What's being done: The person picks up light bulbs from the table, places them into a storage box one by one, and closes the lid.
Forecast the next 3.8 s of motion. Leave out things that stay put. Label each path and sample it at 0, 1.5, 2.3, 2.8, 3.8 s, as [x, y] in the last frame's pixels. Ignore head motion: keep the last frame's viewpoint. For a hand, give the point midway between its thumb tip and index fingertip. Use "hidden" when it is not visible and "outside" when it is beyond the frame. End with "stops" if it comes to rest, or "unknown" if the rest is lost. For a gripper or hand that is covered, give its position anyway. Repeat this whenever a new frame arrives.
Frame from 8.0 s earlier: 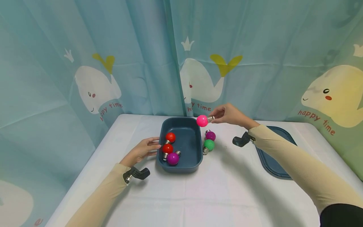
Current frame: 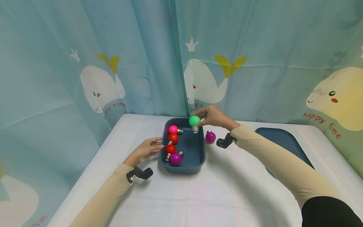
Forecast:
green light bulb: [195, 122] [182, 138] stops
right hand: [195, 122] [182, 138] [184, 132] [196, 124] [211, 132]

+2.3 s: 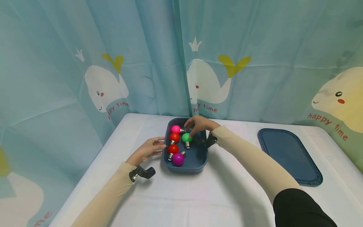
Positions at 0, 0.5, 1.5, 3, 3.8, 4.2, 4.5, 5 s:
purple light bulb: [213, 137] [213, 137] [213, 137] [214, 132] [204, 131] [199, 143] [196, 148] [195, 155]
right hand: [187, 132] [198, 124] [214, 132] [215, 133] [205, 132] [199, 144] [196, 150] [195, 156]

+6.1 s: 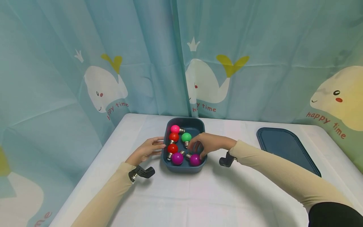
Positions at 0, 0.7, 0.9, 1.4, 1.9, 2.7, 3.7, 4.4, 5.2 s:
dark blue box lid: [288, 153] [288, 153] [288, 153] [288, 153] [288, 153] [288, 153] [282, 153] [276, 140] [260, 108]
left hand: [164, 142] [160, 132] [164, 127] [201, 124] [236, 133] [264, 147] [260, 147] [249, 135] [226, 102]
right hand: [193, 155] [205, 140] [215, 137] [245, 129] [279, 129] [310, 143] [303, 153] [297, 142] [282, 107]

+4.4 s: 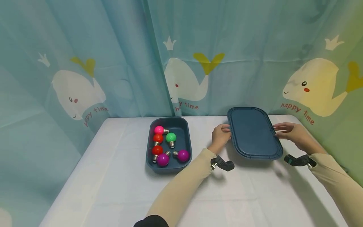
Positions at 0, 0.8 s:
dark blue box lid: [254, 132] [234, 104]
left hand: [230, 130] [206, 100]
right hand: [274, 132] [257, 101]

